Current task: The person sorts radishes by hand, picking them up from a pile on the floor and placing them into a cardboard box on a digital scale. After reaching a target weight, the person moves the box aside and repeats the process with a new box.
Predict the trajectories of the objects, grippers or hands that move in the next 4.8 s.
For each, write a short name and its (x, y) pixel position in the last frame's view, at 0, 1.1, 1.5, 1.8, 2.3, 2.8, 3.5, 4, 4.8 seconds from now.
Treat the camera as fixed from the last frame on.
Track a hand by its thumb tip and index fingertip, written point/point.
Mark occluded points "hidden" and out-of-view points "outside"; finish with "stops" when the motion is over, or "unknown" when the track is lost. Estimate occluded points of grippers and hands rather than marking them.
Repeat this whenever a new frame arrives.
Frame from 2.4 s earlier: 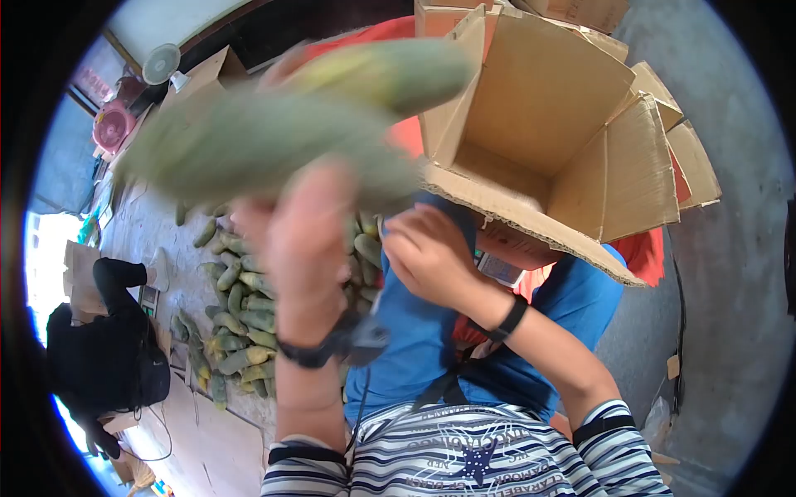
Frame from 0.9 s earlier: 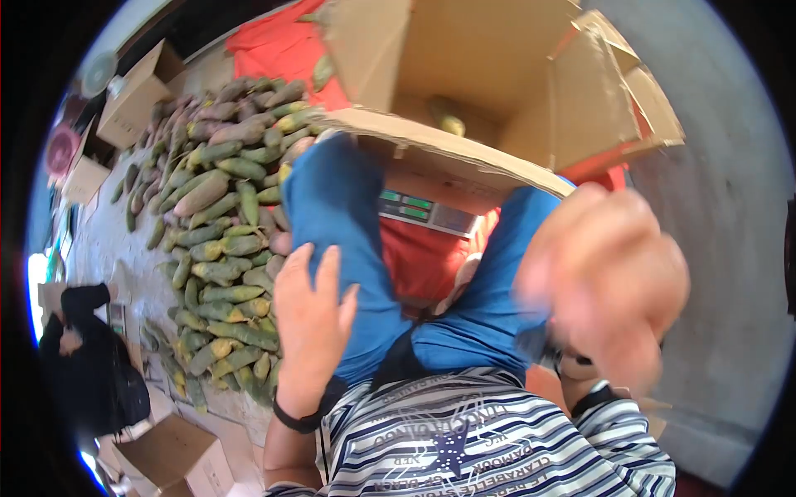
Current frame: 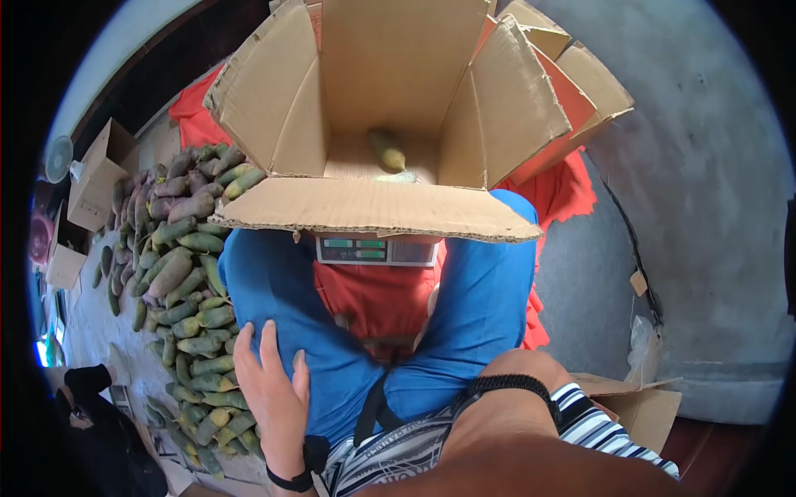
dark green radish: hidden hidden hidden hidden hidden (227, 403) (227, 403) (227, 403) (244, 361)
left hand: (295, 356)/(268, 324) (291, 357)/(263, 325) (288, 358)/(260, 326) (288, 359)/(259, 328) (288, 360)/(257, 328) (310, 359)/(282, 325) (255, 360)/(245, 352) (220, 392)/(208, 397) (269, 374)/(244, 376)

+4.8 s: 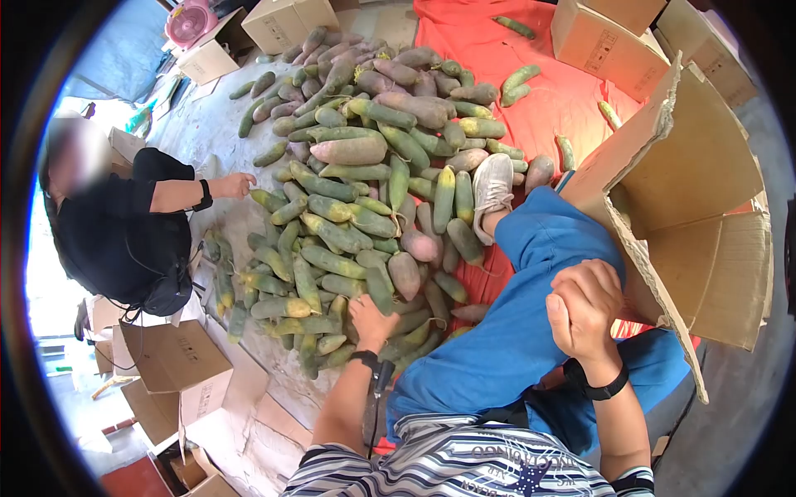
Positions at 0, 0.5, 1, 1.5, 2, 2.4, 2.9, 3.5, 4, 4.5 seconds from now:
dark green radish: (378, 286) (342, 226) (710, 197) hidden hidden hidden (629, 225) stops
long green radish: (305, 326) (305, 326) (305, 326) (305, 326) (305, 326) (310, 325) (296, 307) (363, 222) (730, 155) hidden
left hand: (392, 313)/(365, 298) (403, 273)/(344, 235) (722, 268)/(726, 207) (680, 281)/(694, 246) (306, 301)/(291, 309) (289, 300)/(290, 304) (309, 301)/(313, 310) (389, 270)/(362, 248) (743, 278)/(744, 199) (678, 306)/(692, 271)
right hand: (547, 295)/(562, 298) (558, 301)/(569, 301) (577, 290)/(572, 288) (574, 294)/(571, 290) (561, 301)/(568, 302) (553, 294)/(561, 296) (555, 295)/(566, 297) (565, 301)/(576, 307) (557, 298)/(564, 288) (548, 288)/(564, 279)

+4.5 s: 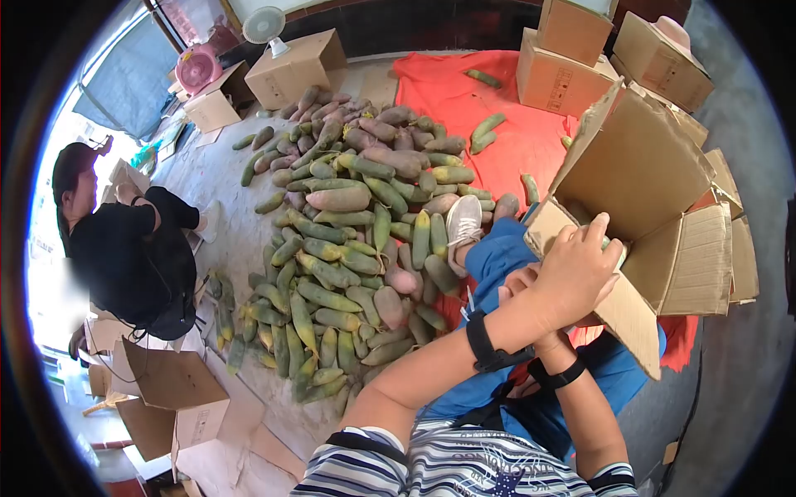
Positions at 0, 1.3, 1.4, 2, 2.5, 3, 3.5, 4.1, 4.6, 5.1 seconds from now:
green radish with tapered yellow end: (326, 272) (346, 262) (346, 264) (338, 280) (347, 285) (334, 204) (587, 234) stops
left hand: (611, 279)/(614, 245) (339, 245)/(312, 255) (339, 244)/(310, 257) (353, 287)/(326, 278) (366, 290)/(337, 287) (419, 219)/(386, 193) (599, 274)/(592, 222) (532, 260)/(526, 226) (395, 330)/(386, 318) (402, 288)/(402, 269)
right hand: (496, 288)/(510, 280) (492, 286)/(503, 294) (490, 287)/(501, 296) (493, 287)/(502, 296) (494, 290)/(507, 292) (506, 291)/(518, 298) (502, 300)/(511, 277) (514, 296)/(521, 288) (516, 286)/(523, 290) (516, 288)/(523, 293)

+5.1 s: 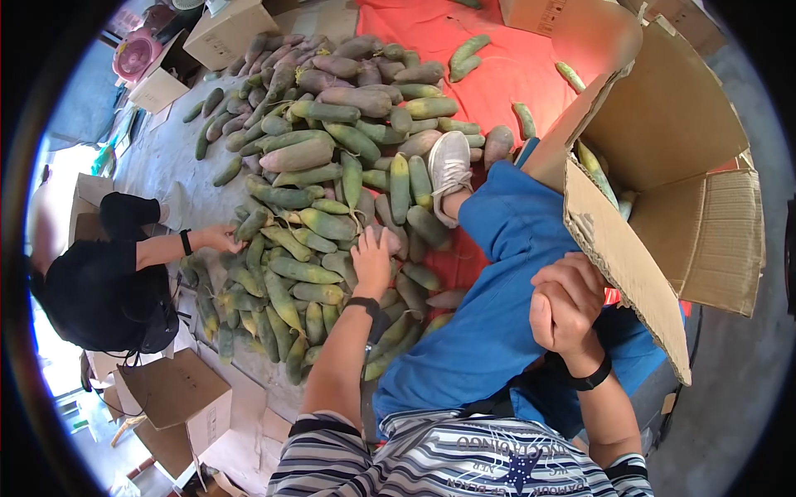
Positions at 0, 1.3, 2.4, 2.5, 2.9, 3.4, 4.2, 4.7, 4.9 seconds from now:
short pink radish: (386, 240) (618, 177) (559, 154) stops
left hand: (384, 253)/(381, 230) (655, 245)/(658, 145) (385, 279)/(350, 269) (386, 272)/(350, 260) (387, 271)/(357, 254) (395, 286)/(366, 261) (437, 233)/(421, 211) (412, 228)/(395, 211) (420, 200)/(401, 178)
right hand: (535, 291)/(543, 294) (545, 298)/(555, 298) (534, 294)/(544, 294) (534, 294)/(544, 293) (531, 295)/(541, 295) (532, 298)/(545, 305) (550, 298)/(558, 296) (559, 301)/(558, 299) (561, 305)/(556, 301)

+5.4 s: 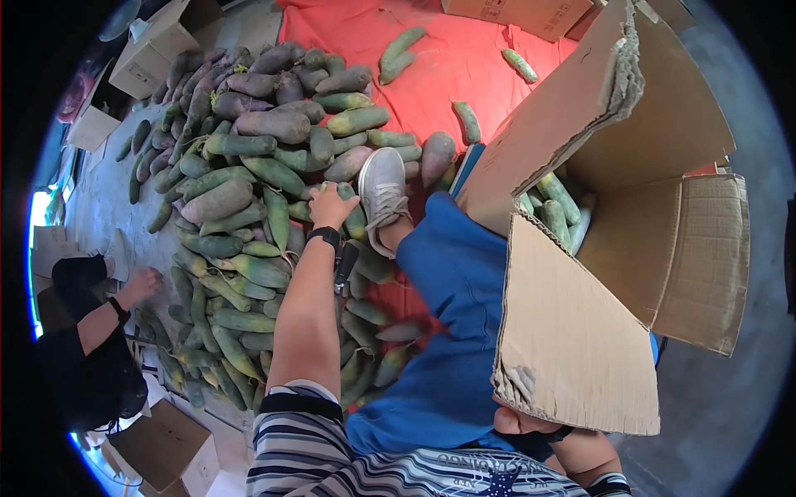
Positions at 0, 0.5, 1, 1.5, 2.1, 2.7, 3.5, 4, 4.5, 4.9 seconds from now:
green radish with yellow end: hidden (261, 275) (294, 314) (611, 133) (565, 170) stops
green radish with yellow tip: (346, 205) (321, 262) (321, 291) (315, 284) (309, 279) (316, 261) (376, 108) (531, 146) stops
slim green radish: (354, 219) (319, 216) stops
left hand: (357, 201)/(335, 185) (326, 277)/(296, 270) (290, 316)/(268, 310) (593, 385)/(631, 357) (317, 335)/(300, 320) (323, 280)/(305, 260) (642, 400)/(740, 440) (494, 432)/(509, 421) (495, 390)/(520, 368) (497, 386)/(523, 364)
right hand: (496, 382)/(491, 374) (503, 396)/(497, 392) (503, 390)/(507, 389) (502, 400)/(510, 402) (501, 395)/(505, 396) (488, 396)/(494, 395) (503, 407)/(514, 395) (576, 421)/(582, 411) (630, 389)/(647, 374) (634, 376)/(648, 359)

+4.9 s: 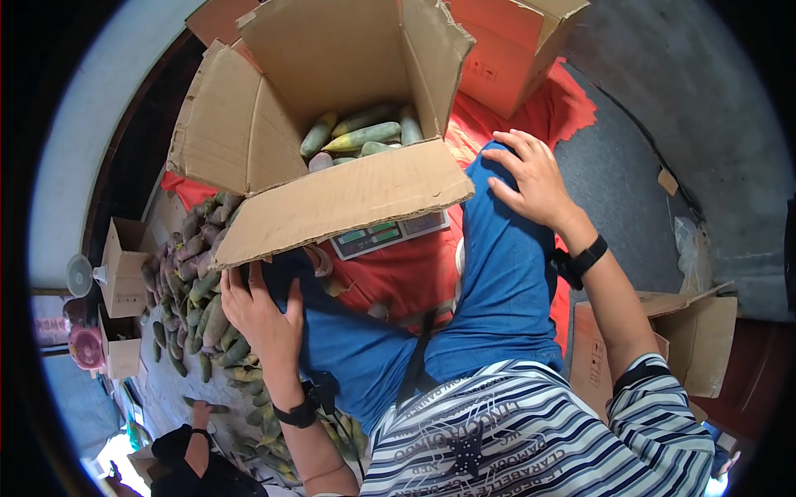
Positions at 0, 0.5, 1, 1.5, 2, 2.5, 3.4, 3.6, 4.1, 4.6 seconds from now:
curved green radish: hidden hidden hidden (361, 384) (361, 384) (363, 380) (244, 105) (273, 117) (326, 142) (326, 142)
dull green radish: hidden hidden hidden hidden (345, 387) (345, 387) (345, 387) (345, 387) (345, 387) (334, 374)
right hand: (495, 180)/(491, 154) (486, 164)/(489, 158) (490, 160)/(489, 158) (511, 166)/(501, 144) (513, 157)/(509, 137) (501, 157)/(493, 140) (498, 164)/(491, 143) (505, 163)/(497, 143) (504, 159)/(504, 138) (493, 160)/(490, 137)

